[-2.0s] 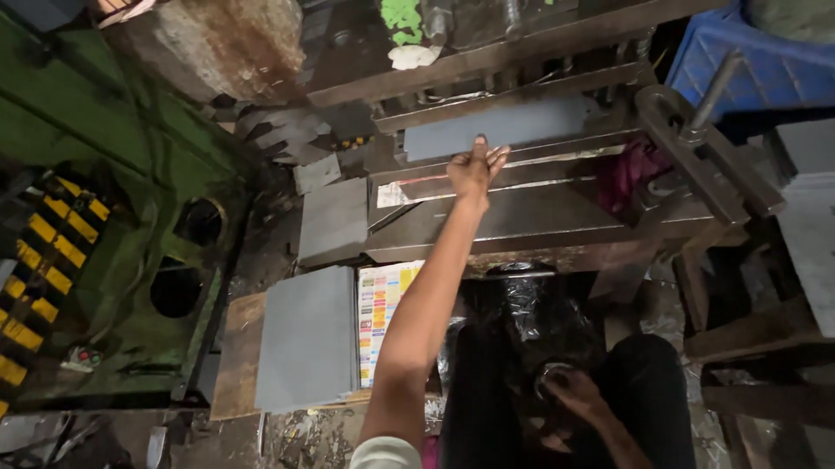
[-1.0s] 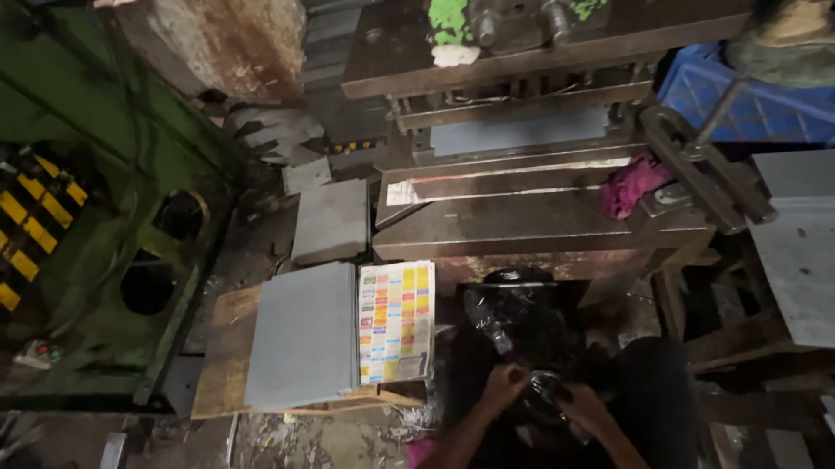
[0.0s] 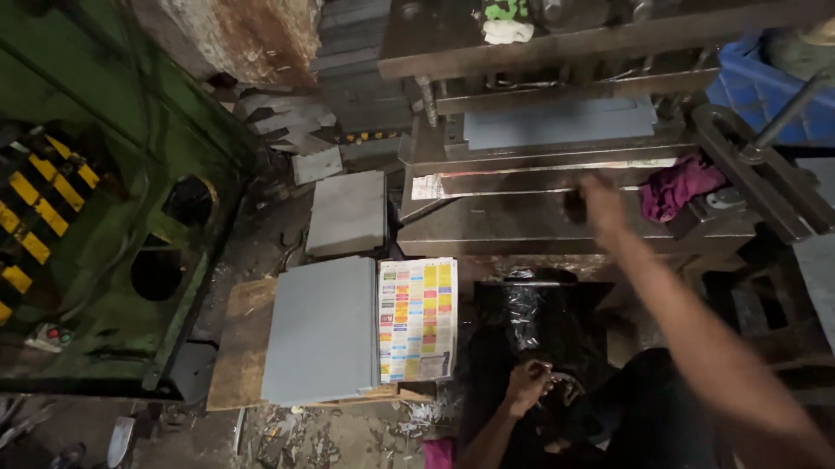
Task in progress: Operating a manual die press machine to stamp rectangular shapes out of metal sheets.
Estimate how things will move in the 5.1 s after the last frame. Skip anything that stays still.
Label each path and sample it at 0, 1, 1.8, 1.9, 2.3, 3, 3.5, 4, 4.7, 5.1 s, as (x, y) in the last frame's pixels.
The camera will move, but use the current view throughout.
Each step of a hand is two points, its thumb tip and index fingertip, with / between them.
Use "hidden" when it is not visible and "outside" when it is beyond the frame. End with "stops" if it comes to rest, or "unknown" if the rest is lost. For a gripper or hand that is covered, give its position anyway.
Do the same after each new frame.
grey metal sheet: (558, 120) (583, 211) outside outside outside stops
grey metal sheet: (320, 330) (320, 330) (320, 330) (320, 330) (320, 330) (340, 334) (293, 288) (549, 215) (553, 132) (573, 126)
left hand: (551, 369)/(552, 366) (547, 370)/(549, 367) (554, 373)/(558, 371) (556, 372)/(559, 370) (565, 384)/(564, 374) (411, 327)/(359, 319) (288, 325)/(285, 333) (528, 286)/(510, 296) (551, 141)/(550, 155) (581, 137)/(586, 152)
right hand: (580, 179)/(563, 192) (593, 263)/(578, 279) outside outside (610, 373)/(612, 377) (573, 397)/(568, 386) (567, 397)/(567, 389) (578, 392)/(574, 387) (578, 393)/(579, 399) (573, 395)/(573, 398)

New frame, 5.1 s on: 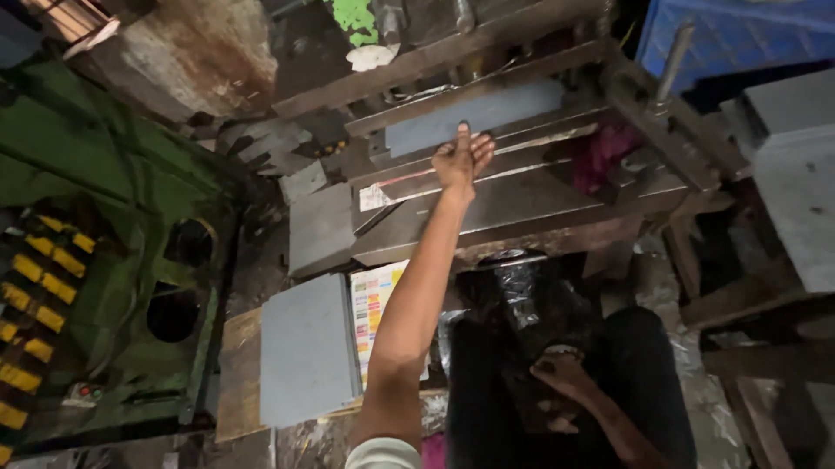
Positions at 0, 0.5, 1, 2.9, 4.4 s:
grey metal sheet: (472, 117) (450, 125) (450, 125) (457, 116) outside
left hand: (466, 131)/(477, 144) (528, 341)/(522, 341) (531, 343)/(527, 345) (523, 358)/(525, 352) (524, 348)/(525, 345)
right hand: (532, 372)/(536, 374) (543, 382)/(541, 368) (543, 379)/(540, 371) (474, 107)/(460, 136) outside

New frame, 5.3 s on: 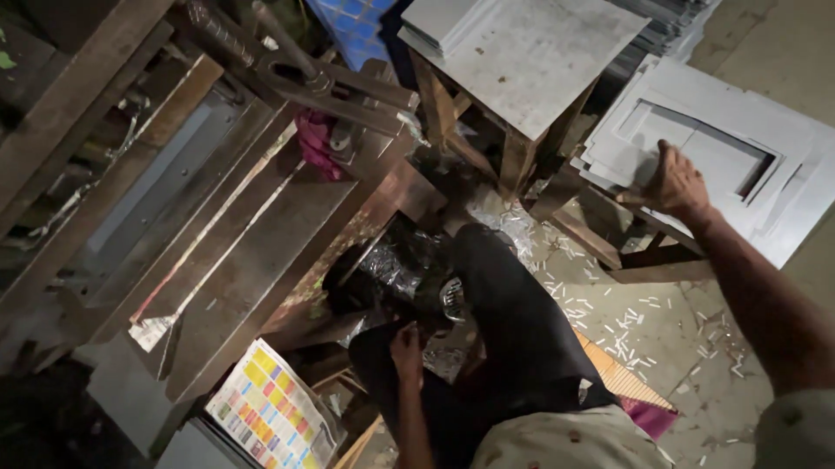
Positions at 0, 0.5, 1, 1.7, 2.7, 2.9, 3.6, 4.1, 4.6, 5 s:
grey metal sheet: (695, 150) (704, 154) (760, 178) stops
grey metal sheet: hidden hidden hidden outside hidden hidden outside outside (268, 337) (235, 227)
left hand: (414, 326)/(415, 322) (419, 326)/(417, 322) (419, 322)/(416, 319) (407, 344)/(408, 337) (365, 184)/(336, 166) (303, 279)/(269, 278) outside outside (258, 461)/outside (228, 305)/(240, 323)
right hand: (618, 199)/(665, 138) (624, 190)/(658, 146) (445, 322)/(441, 311) (447, 351)/(448, 346) unknown

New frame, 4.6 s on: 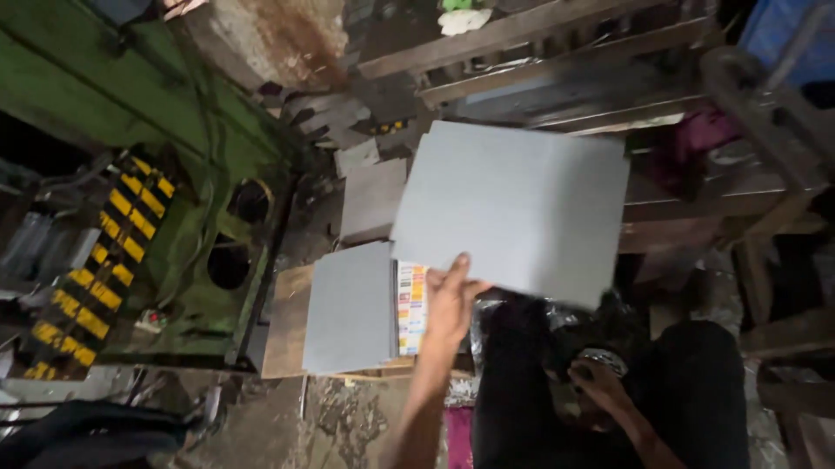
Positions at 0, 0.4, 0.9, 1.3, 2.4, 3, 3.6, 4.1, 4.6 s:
grey metal sheet: (511, 208) (547, 130) (550, 107) (554, 97) (563, 105) (572, 82) (573, 145) (607, 350) outside
left hand: (464, 259)/(461, 277) (517, 166)/(506, 185) (527, 121)/(538, 132) (536, 112)/(550, 123) (555, 335)/(555, 342) (560, 335)/(563, 335) (566, 343)/(568, 343) (571, 350)/(570, 352) (567, 355)/(570, 353)
right hand: (569, 372)/(573, 364) (572, 373)/(578, 366) (574, 378)/(577, 374) (569, 377)/(575, 382) (593, 354)/(591, 359) (588, 101)/(564, 123) (575, 191)/(571, 200) (691, 407)/(678, 402) outside

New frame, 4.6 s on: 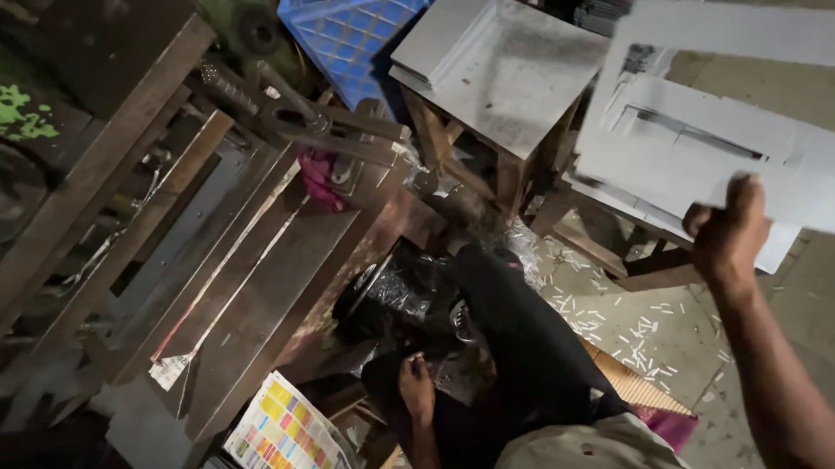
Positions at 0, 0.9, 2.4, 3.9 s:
grey metal sheet: outside outside (217, 252) (205, 221)
left hand: (419, 356)/(420, 352) outside (236, 303)/(239, 319) (400, 375)/(397, 375)
right hand: (753, 180)/(723, 192) (464, 345)/(447, 350) (443, 358)/(446, 353) (456, 356)/(447, 344)

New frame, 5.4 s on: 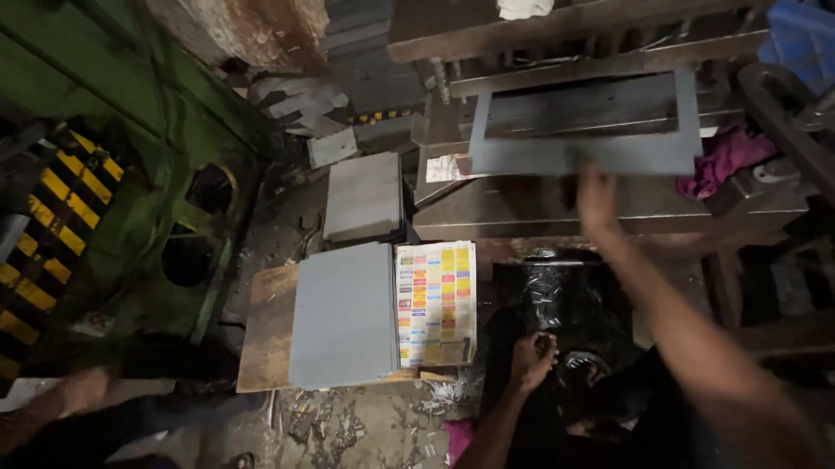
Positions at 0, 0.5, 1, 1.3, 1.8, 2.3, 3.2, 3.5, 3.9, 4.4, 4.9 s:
grey metal sheet: (583, 113) (637, 340) outside outside hidden hidden hidden hidden hidden hidden hidden
grey metal sheet: (343, 315) (343, 315) (343, 315) (343, 315) (343, 315) (354, 330) (586, 185) (584, 127) (570, 108) stops
left hand: (554, 340)/(556, 337) (563, 357)/(571, 361) (551, 346)/(554, 343) (553, 356)/(553, 347) (366, 282)/(346, 278) (394, 327)/(371, 308) (557, 249)/(547, 263) (578, 162)/(567, 176) (574, 114)/(580, 129) (629, 196)/(631, 203) (569, 367)/(568, 361)
right hand: (592, 158)/(588, 156) (704, 400)/(680, 397) outside (828, 457)/(822, 452) (585, 389)/(577, 373) (581, 373)/(579, 369) (592, 372)/(589, 373) (591, 375)/(591, 376) (587, 382)/(590, 382) (591, 380)/(591, 376) (584, 393)/(583, 382)

